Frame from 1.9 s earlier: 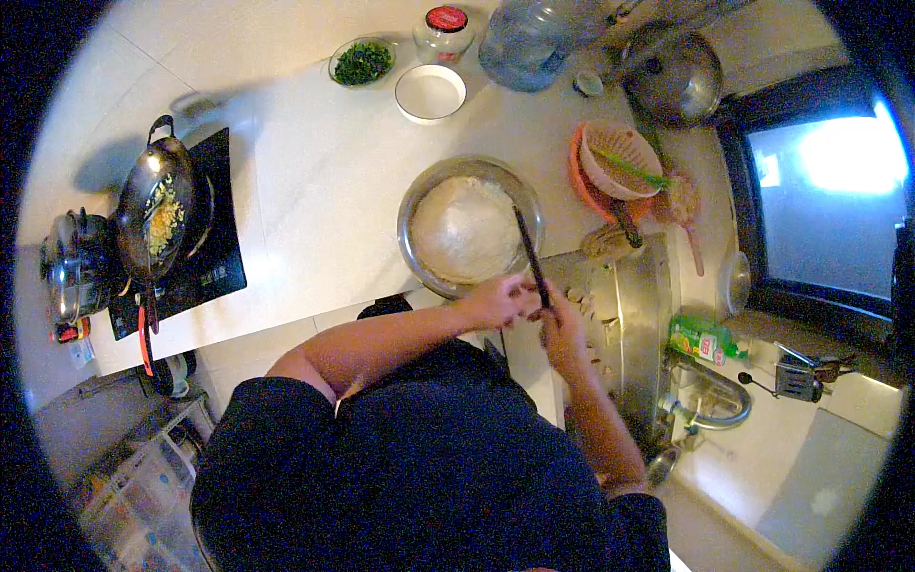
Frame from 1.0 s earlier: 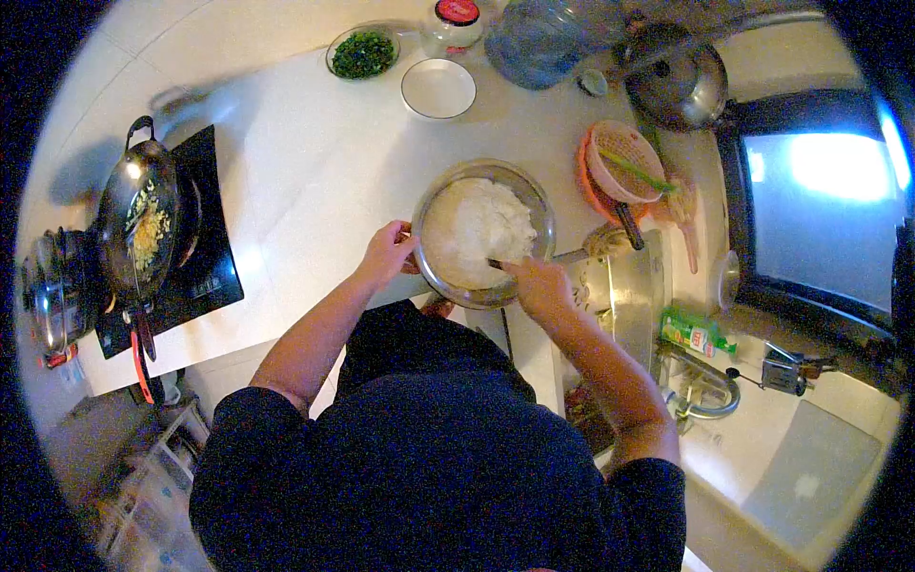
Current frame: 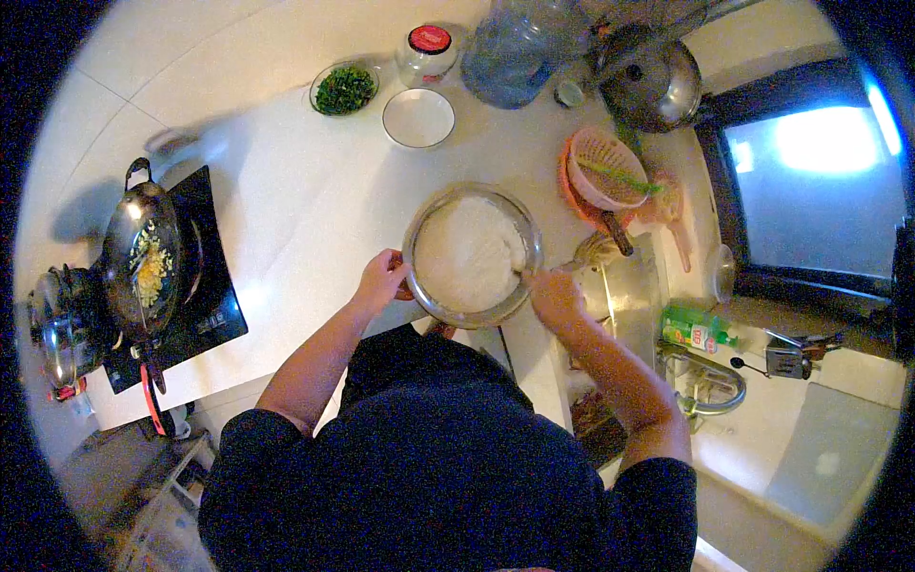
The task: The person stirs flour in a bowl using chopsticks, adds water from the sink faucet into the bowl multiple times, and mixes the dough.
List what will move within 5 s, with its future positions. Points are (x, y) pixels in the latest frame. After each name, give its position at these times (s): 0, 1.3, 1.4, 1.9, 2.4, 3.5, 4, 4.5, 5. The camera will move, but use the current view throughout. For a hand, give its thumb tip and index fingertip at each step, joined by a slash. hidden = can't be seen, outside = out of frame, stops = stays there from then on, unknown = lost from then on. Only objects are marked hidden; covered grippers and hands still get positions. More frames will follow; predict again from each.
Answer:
pair of dark chopsticks: (526, 279) (474, 270) (498, 245) (494, 242) (497, 243) (519, 261) (521, 259) (514, 257) (512, 255)
right hand: (534, 288)/(529, 280) (500, 279)/(485, 270) (513, 259)/(498, 248) (512, 261)/(499, 246) (511, 260)/(503, 252) (531, 275)/(524, 269) (536, 274)/(525, 263) (530, 271)/(520, 259) (530, 269)/(519, 259)

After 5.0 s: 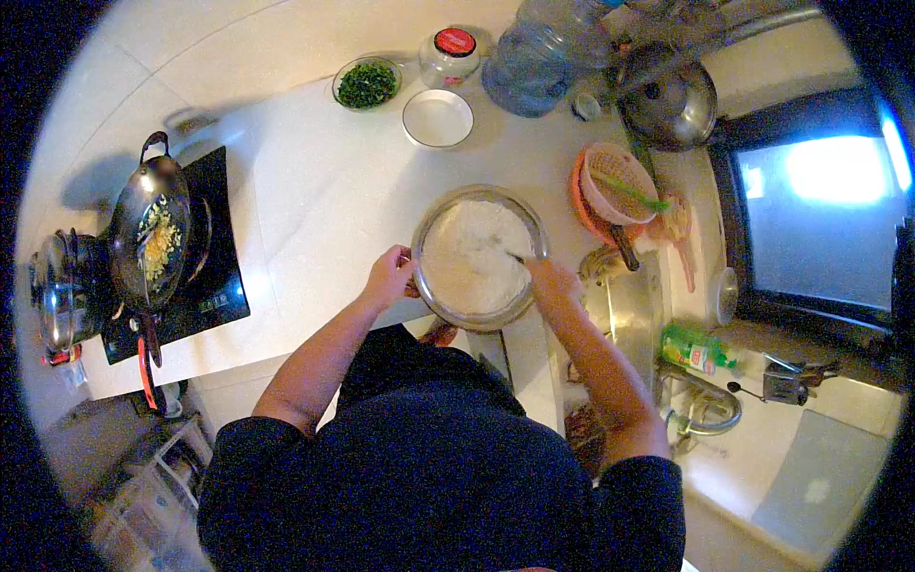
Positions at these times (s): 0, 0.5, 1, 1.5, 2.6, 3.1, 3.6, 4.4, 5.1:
pair of dark chopsticks: (520, 260) (516, 257) (511, 241) (487, 255) (518, 298) (529, 268) (516, 245) (531, 284) (510, 295)
left hand: (416, 262)/(414, 256) (417, 263)/(415, 256) (417, 262)/(416, 255) (417, 260)/(416, 254) (424, 226)/(420, 244) stops
right hand: (537, 276)/(527, 265) (533, 274)/(520, 258) (529, 255)/(523, 248) (505, 266)/(494, 255) (537, 308)/(522, 295) (540, 280)/(538, 272) (530, 258)/(525, 252) (545, 300)/(537, 289) (529, 308)/(523, 299)

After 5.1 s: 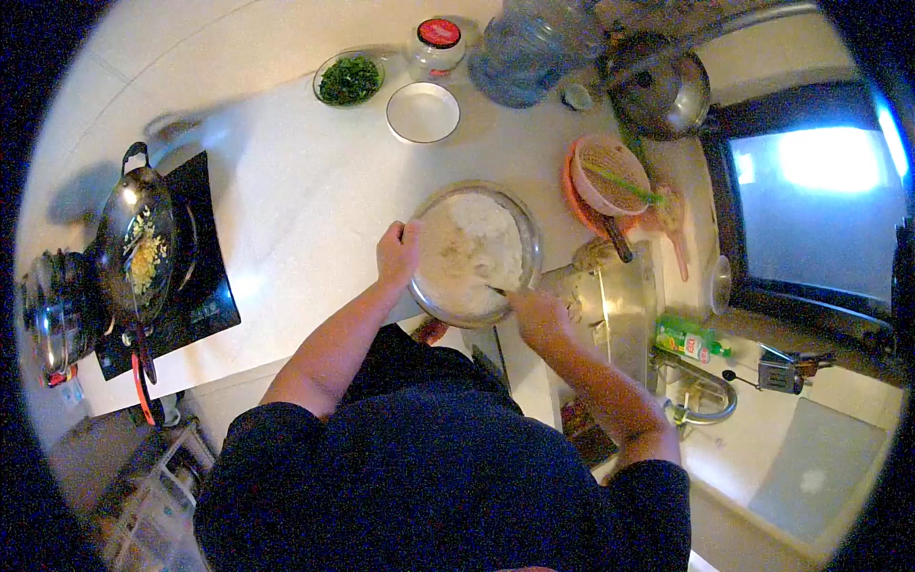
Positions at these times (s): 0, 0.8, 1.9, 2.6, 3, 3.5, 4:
pair of dark chopsticks: (503, 293) (487, 244) (503, 236) (470, 281) (521, 286) (521, 268) (502, 252)
right hand: (522, 306)/(516, 296) (503, 262)/(494, 251) (516, 246)/(516, 243) (480, 286)/(473, 280) (531, 300)/(524, 292) (539, 285)/(527, 271) (514, 266)/(511, 258)

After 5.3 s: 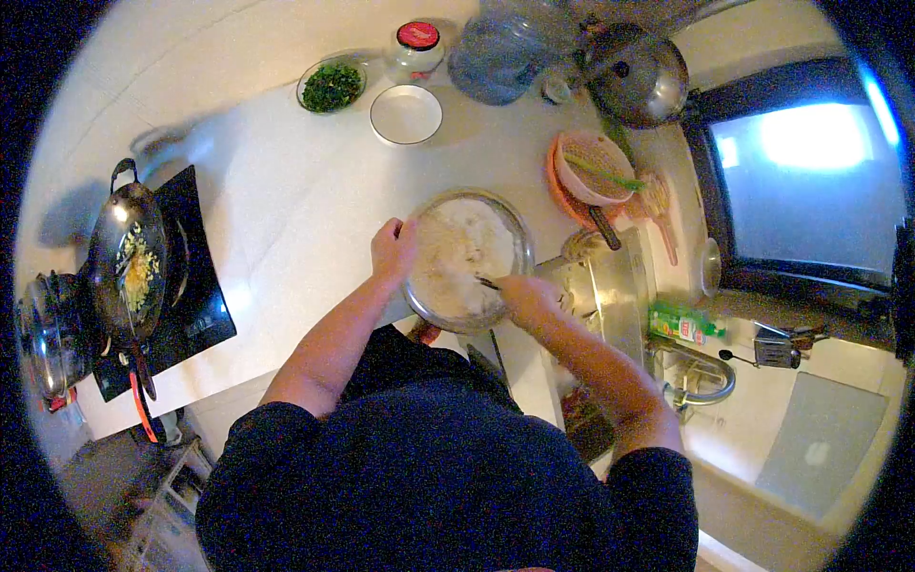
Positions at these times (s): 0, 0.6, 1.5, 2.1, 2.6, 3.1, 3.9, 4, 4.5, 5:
pair of dark chopsticks: (490, 283) (515, 301) (489, 278) (516, 288) (485, 210) (509, 303) (516, 282) (514, 281) (508, 289) (481, 293)
right hand: (503, 294)/(498, 289) (533, 311)/(532, 308) (506, 296)/(502, 287) (530, 301)/(531, 296) (492, 210)/(497, 210) (526, 313)/(526, 310) (519, 293)/(518, 282) (526, 294)/(522, 280) (521, 300)/(516, 294) (489, 299)/(484, 291)

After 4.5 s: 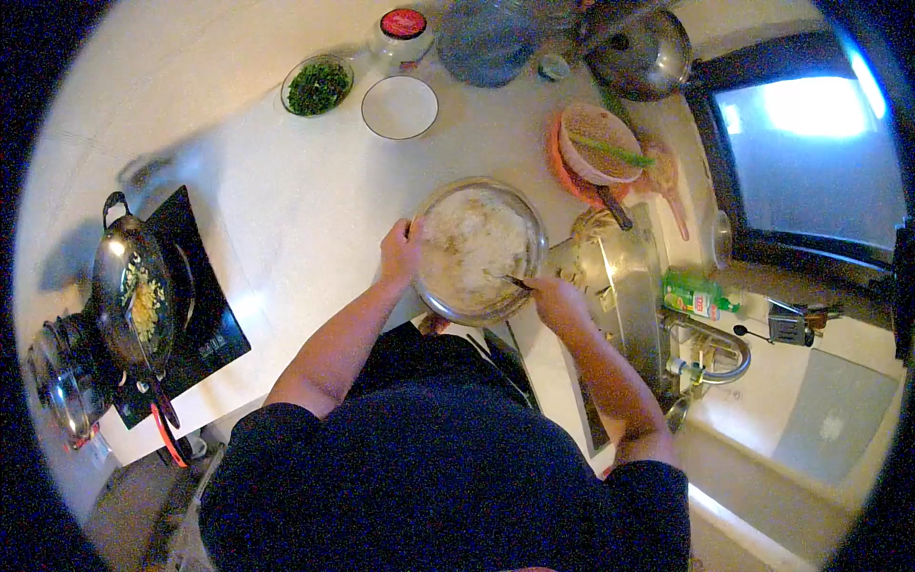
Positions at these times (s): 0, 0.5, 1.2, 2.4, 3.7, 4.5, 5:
pair of dark chopsticks: (520, 283) (493, 288) (534, 273) (520, 268) (537, 282) (464, 293) (520, 295)
right hand: (535, 293)/(529, 286) (502, 294)/(496, 286) (545, 284)/(540, 278) (539, 288)/(528, 274) (549, 291)/(552, 288) (471, 301)/(462, 293) (526, 308)/(523, 290)

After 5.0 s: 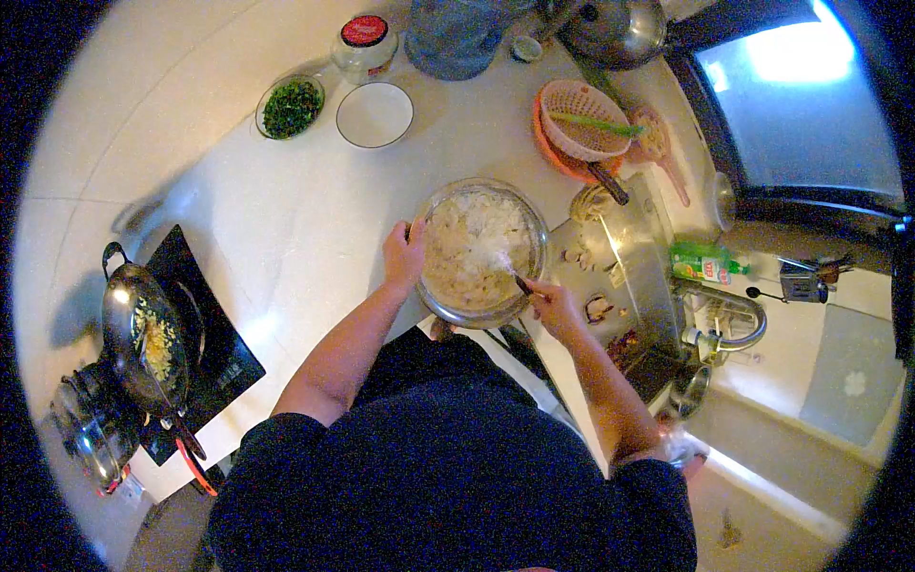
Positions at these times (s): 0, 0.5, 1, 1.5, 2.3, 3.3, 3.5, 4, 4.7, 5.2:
pair of dark chopsticks: (522, 285) (476, 289) (526, 251) (535, 274) (480, 256) (494, 314) (470, 300) (515, 296) (504, 233) (544, 287)
right hand: (530, 297)/(525, 280) (497, 299)/(481, 285) (535, 266)/(528, 254) (547, 284)/(541, 276) (503, 276)/(487, 261) (502, 321)/(494, 318) (477, 310)/(468, 302) (521, 304)/(519, 291) (526, 243)/(520, 238) (556, 298)/(554, 297)

